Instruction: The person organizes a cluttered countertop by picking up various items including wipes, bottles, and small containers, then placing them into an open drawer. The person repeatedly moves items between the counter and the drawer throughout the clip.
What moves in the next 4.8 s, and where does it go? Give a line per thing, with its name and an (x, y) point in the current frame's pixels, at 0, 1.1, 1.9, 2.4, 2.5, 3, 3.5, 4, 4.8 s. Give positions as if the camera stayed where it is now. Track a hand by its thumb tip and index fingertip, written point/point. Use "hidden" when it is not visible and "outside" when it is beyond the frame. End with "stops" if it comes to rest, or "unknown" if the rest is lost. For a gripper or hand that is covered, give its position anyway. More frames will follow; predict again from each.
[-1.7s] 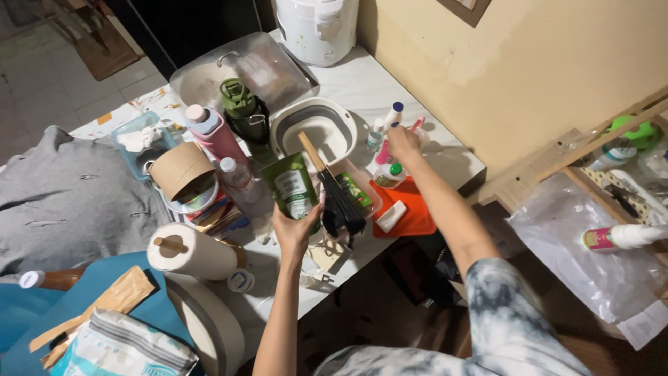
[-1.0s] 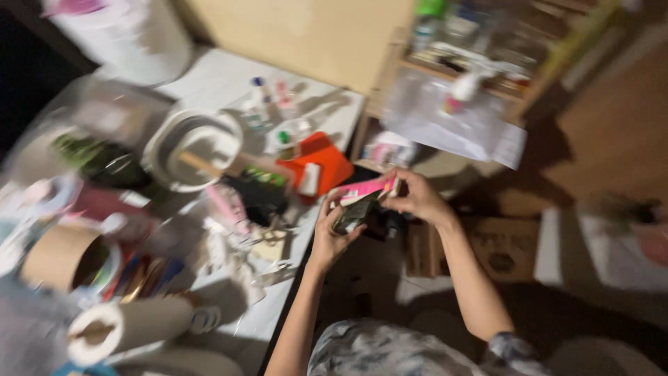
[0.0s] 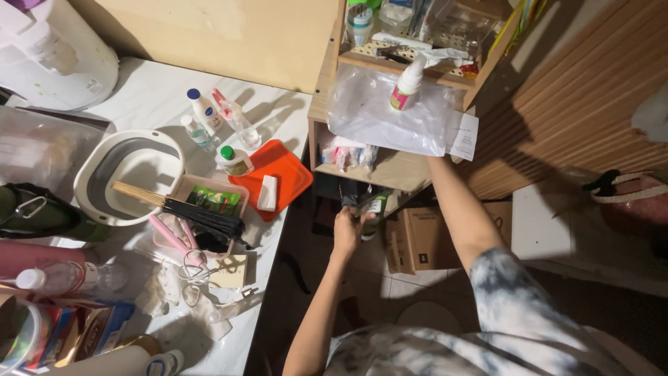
white lotion bottle with blue cap: (205, 111) (205, 111) (205, 111) (205, 111) (205, 111) (205, 111) (205, 111) (215, 130) (258, 134)
left hand: (374, 213)/(361, 215) (359, 212)/(361, 206) (360, 169)/(372, 150) (363, 183)/(373, 163) (363, 195)/(371, 176) (336, 222)/(337, 210) (275, 222)/(272, 210) (206, 192)/(201, 182) (171, 127)/(169, 116)
right hand: (408, 119)/(413, 106) (373, 125)/(379, 107) (392, 118)/(400, 103) (385, 130)/(395, 118) (384, 138)/(396, 128) (372, 154)/(377, 147) (201, 119)/(197, 91) (197, 107)/(193, 110) (189, 90)/(192, 82)

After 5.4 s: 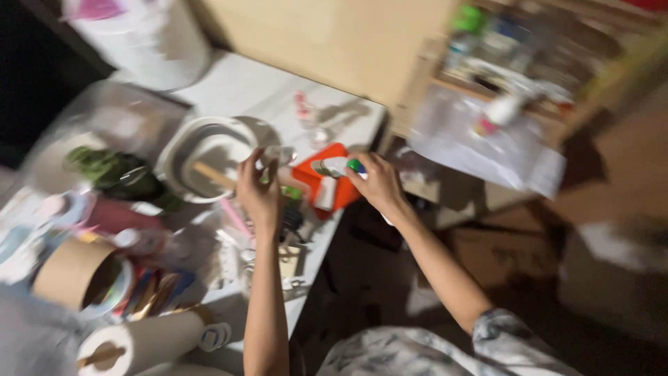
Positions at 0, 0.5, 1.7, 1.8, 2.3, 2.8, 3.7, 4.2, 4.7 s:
white lotion bottle with blue cap: (384, 213) (479, 230) (494, 205) (488, 233) (478, 225) (494, 200) (494, 223) (493, 236) (496, 201)
small clear bottle of pale blue liquid: (269, 164) (387, 216) (431, 221) (438, 220) (453, 203) (456, 184) hidden hidden hidden
small bottle with green cap: (336, 167) (454, 186) hidden hidden hidden hidden (486, 210) hidden hidden
left hand: (273, 164)/(262, 151) (393, 220)/(390, 205) (443, 221)/(435, 208) (445, 215)/(438, 201) (466, 198)/(459, 183) (464, 189)/(472, 174) (495, 149)/(498, 141) (491, 155)/(493, 148) (496, 205)/(505, 187)
right hand: (348, 169)/(353, 159) (476, 181)/(475, 169) (495, 158)/(500, 142) (482, 194)/(482, 178) (487, 181)/(495, 168) (502, 134)/(512, 122) (520, 212)/(521, 197) (510, 186)/(515, 171) (506, 137)/(510, 129)

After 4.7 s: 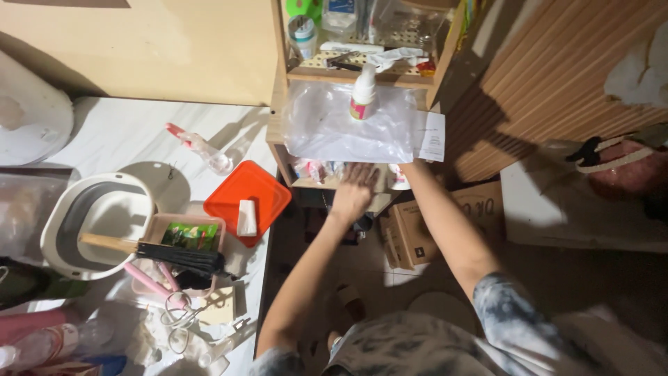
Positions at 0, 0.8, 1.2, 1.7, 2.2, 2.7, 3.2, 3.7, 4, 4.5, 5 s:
white lotion bottle with blue cap: (398, 175) (379, 175) (388, 173) hidden hidden hidden hidden hidden hidden hidden hidden
white spray bottle with pink label: (362, 93) (364, 86) (365, 151) (379, 185) (388, 181) hidden hidden hidden hidden hidden hidden
left hand: (375, 189)/(375, 170) (379, 107)/(353, 82) (382, 161)/(363, 134) (390, 195)/(375, 183) (383, 178)/(381, 162) (382, 164)/(377, 156) (385, 169)/(382, 163) (384, 174)/(385, 162) (378, 166)/(369, 159) (382, 163)/(382, 154) (391, 165)/(386, 153)
right hand: (372, 117)/(375, 108) (384, 145)/(386, 132) (389, 135)/(393, 115) (391, 136)/(389, 129) (402, 181)/(391, 164) (389, 146)/(391, 142) (387, 129)/(383, 126) (384, 144)/(388, 129) (385, 138)/(386, 127) (387, 147)/(393, 142) (380, 155)/(380, 151)

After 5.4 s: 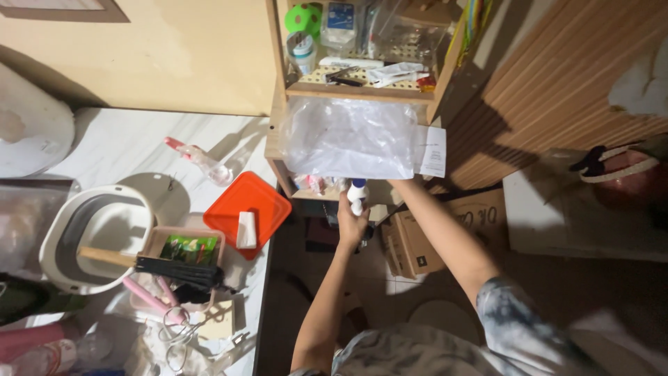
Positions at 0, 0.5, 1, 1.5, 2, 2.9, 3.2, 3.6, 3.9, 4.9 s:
white lotion bottle with blue cap: (357, 192) (351, 205) (358, 195) (358, 190) hidden hidden hidden hidden hidden hidden
plastic bag of white cotton: hidden hidden hidden hidden hidden hidden hidden hidden (330, 185) (355, 220)
left hand: (367, 206)/(352, 187) (360, 220)/(348, 205) (368, 211)/(355, 195) (358, 206)/(347, 191) (381, 183)/(369, 164) (365, 193)/(368, 176) (343, 193)/(350, 174) (353, 207)/(355, 194) (336, 219)/(335, 209) (318, 181)/(311, 165)
right hand: (370, 142)/(370, 134) (373, 136)/(369, 128) (382, 161)/(376, 155) (360, 174)/(359, 168) (372, 130)/(366, 122) (382, 185)/(379, 177) (385, 183)/(382, 176) (361, 194)/(362, 188) (328, 195)/(344, 175) (375, 229)/(369, 223)

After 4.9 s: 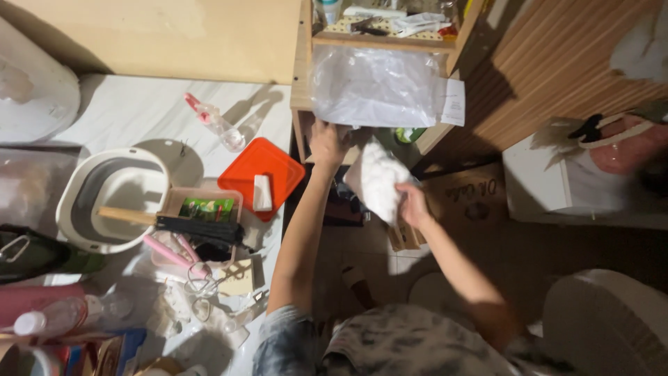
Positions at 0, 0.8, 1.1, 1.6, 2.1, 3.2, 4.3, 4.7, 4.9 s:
clear plastic spray bottle: (227, 133) (227, 133) (227, 133) (227, 133) (227, 133) (227, 133) (227, 133) (225, 145) (238, 148)
plastic bag of white cotton: (379, 180) (405, 175) (357, 140) (335, 141) hidden hidden hidden hidden hidden
stack of pale pink napkins: hidden (342, 159) (327, 190) (326, 189) (320, 138) hidden hidden hidden hidden
left hand: (350, 136)/(344, 118) (338, 188)/(342, 161) (327, 218)/(323, 190) (325, 218)/(324, 187) (356, 158)/(362, 133) (355, 178)/(361, 157) (280, 233)/(273, 221) (204, 233)/(195, 219) (176, 178)/(166, 156)
right hand: (399, 187)/(393, 183) (415, 187)/(414, 177) (364, 151)/(367, 125) (336, 124)/(337, 113) (370, 132)/(359, 127) (368, 141)/(375, 139) (261, 189)/(273, 190) (193, 138)/(199, 127) (217, 152)/(220, 142)

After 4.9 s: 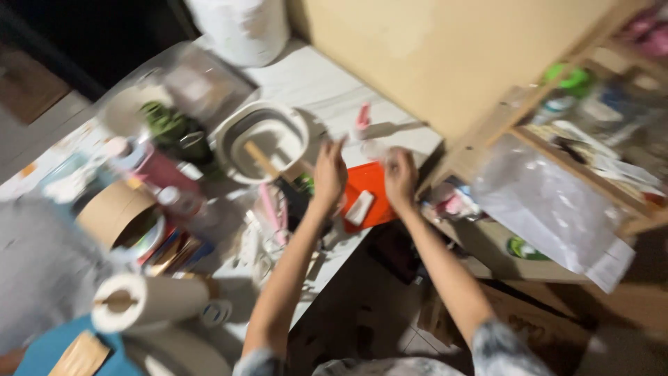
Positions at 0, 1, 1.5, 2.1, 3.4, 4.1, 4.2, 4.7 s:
small white bottle with pink top: (362, 121) (434, 251) hidden hidden hidden hidden hidden hidden
clear plastic spray bottle: (380, 154) (503, 308) (524, 346) (543, 339) (519, 260) (490, 243) (490, 247) (497, 257)
left hand: (337, 160)/(343, 140) (448, 234)/(458, 227) (550, 260)/(561, 252) (553, 217)/(561, 204) (511, 266)/(523, 251) (441, 276)/(434, 278) (429, 276)/(428, 271) (360, 297)/(355, 303)
right hand: (383, 160)/(391, 154) (512, 269)/(519, 242) (546, 316)/(552, 309) (561, 294)/(570, 282) (545, 234)/(561, 234) (494, 234)/(523, 228) (497, 238)/(529, 234) (347, 249)/(344, 244)

